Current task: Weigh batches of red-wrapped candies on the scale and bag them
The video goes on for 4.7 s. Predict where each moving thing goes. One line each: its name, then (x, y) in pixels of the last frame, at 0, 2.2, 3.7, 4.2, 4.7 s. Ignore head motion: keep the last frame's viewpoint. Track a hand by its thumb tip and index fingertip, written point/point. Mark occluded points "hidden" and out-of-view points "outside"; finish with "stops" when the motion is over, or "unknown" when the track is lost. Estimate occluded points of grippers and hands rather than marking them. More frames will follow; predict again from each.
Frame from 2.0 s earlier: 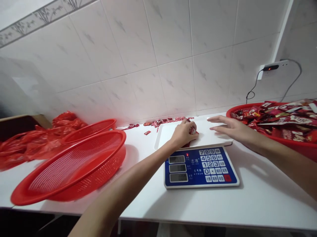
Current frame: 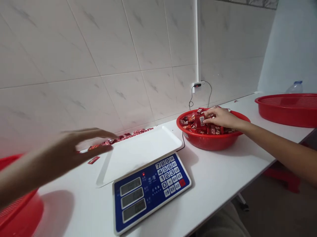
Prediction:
handful of dark red candy packets: (200, 120) (176, 109) (146, 127) (138, 134) (148, 130)
right hand: (201, 122)/(203, 122) (173, 114)/(176, 108) (142, 126)/(142, 125) (128, 135)/(130, 137) (144, 132)/(142, 130)

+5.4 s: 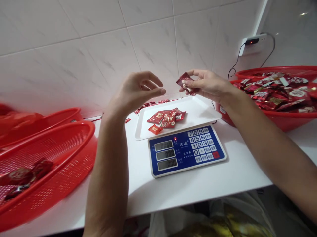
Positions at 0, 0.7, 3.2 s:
bunch of red-wrapped candies: (166, 119) (166, 119) (180, 113)
left hand: (166, 92)/(161, 88) (165, 90)/(160, 88) (190, 121)/(182, 109)
right hand: (180, 83)/(181, 79) (180, 85)/(180, 81) (186, 115)/(181, 113)

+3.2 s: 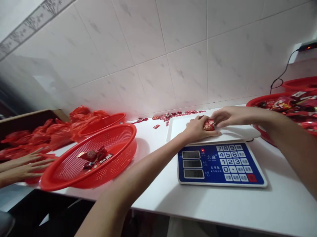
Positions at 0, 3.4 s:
right hand: (217, 127)/(210, 124) outside

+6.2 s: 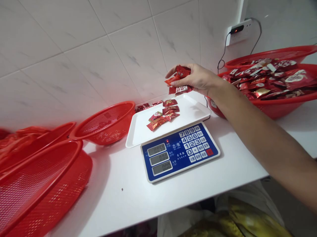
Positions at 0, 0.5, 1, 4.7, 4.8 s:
bunch of red-wrapped candies: (164, 115) (164, 115) hidden (21, 196) (21, 196)
handful of red candy packets: hidden hidden hidden (228, 60) (208, 67)
right hand: (168, 88)/(167, 78) (172, 84)/(168, 76) (173, 79)/(170, 71) (219, 74)/(215, 65) (202, 79)/(198, 68)

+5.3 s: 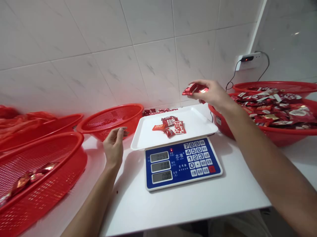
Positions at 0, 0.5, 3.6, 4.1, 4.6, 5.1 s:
handful of red candy packets: (195, 90) (193, 97) hidden hidden hidden hidden
bunch of red-wrapped candies: (170, 126) (170, 126) (9, 164) (47, 166) stops
large handful of red candy packets: hidden hidden hidden hidden (247, 74) (185, 101)
left hand: (123, 129)/(125, 129) (124, 129)/(125, 130) (53, 155)/(43, 152) unknown
right hand: (186, 96)/(186, 87) (187, 106)/(186, 98) unknown

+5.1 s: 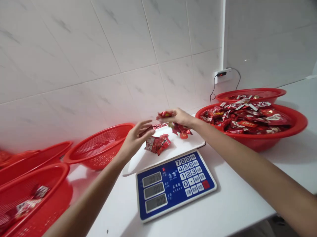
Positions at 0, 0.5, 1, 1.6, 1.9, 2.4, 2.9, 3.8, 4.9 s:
large handful of red candy packets: (171, 120) (182, 103) (176, 120) (187, 102) (189, 98) (169, 116) (178, 103) (175, 105) (178, 109)
green and red candy packets: hidden hidden hidden (147, 124) (137, 114) (163, 97) hidden hidden hidden
red and white candy packet: hidden hidden hidden hidden hidden hidden hidden (153, 105) (140, 116)
left hand: (158, 130)/(154, 122) (188, 119)/(180, 95) (177, 129)/(175, 120) (154, 128)/(151, 122) (152, 119)/(149, 114) (168, 92)/(172, 90) unknown
right hand: (157, 124)/(158, 118) (177, 89)/(176, 92) (170, 102)/(170, 105) (184, 87)/(183, 93) (185, 83)/(186, 91) (161, 95)/(162, 108) (170, 82)/(167, 90) (164, 89)/(165, 92) (168, 99)/(173, 104)

